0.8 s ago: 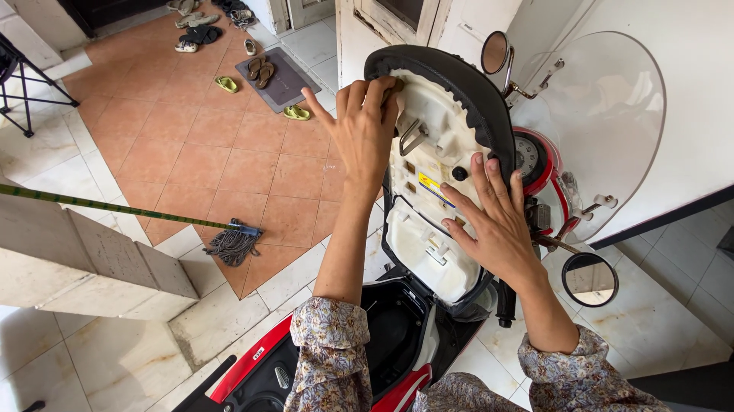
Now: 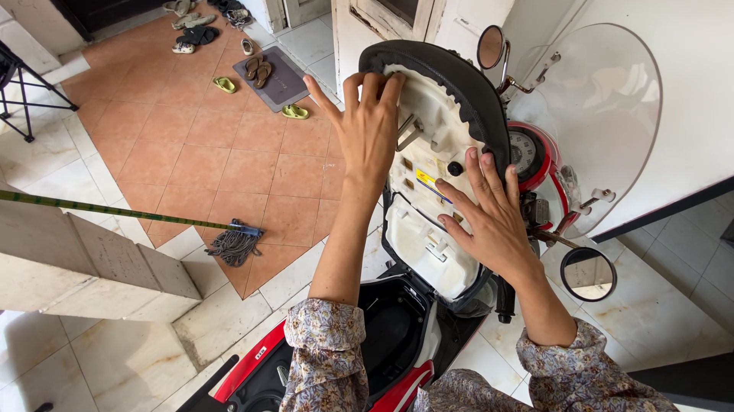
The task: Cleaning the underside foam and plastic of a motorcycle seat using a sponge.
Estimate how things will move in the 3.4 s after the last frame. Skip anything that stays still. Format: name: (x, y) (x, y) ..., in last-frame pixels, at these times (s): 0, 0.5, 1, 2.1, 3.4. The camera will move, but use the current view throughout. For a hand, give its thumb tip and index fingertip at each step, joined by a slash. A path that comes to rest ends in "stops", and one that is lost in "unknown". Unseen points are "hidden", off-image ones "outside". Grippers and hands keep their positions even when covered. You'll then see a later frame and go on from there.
small pale sponge: (388, 87) (389, 102) (396, 88) (371, 119) (391, 85)
left hand: (383, 97)/(395, 79) (380, 101)/(395, 89) (394, 102)/(405, 79) (367, 124)/(374, 107) (391, 84)/(393, 75)

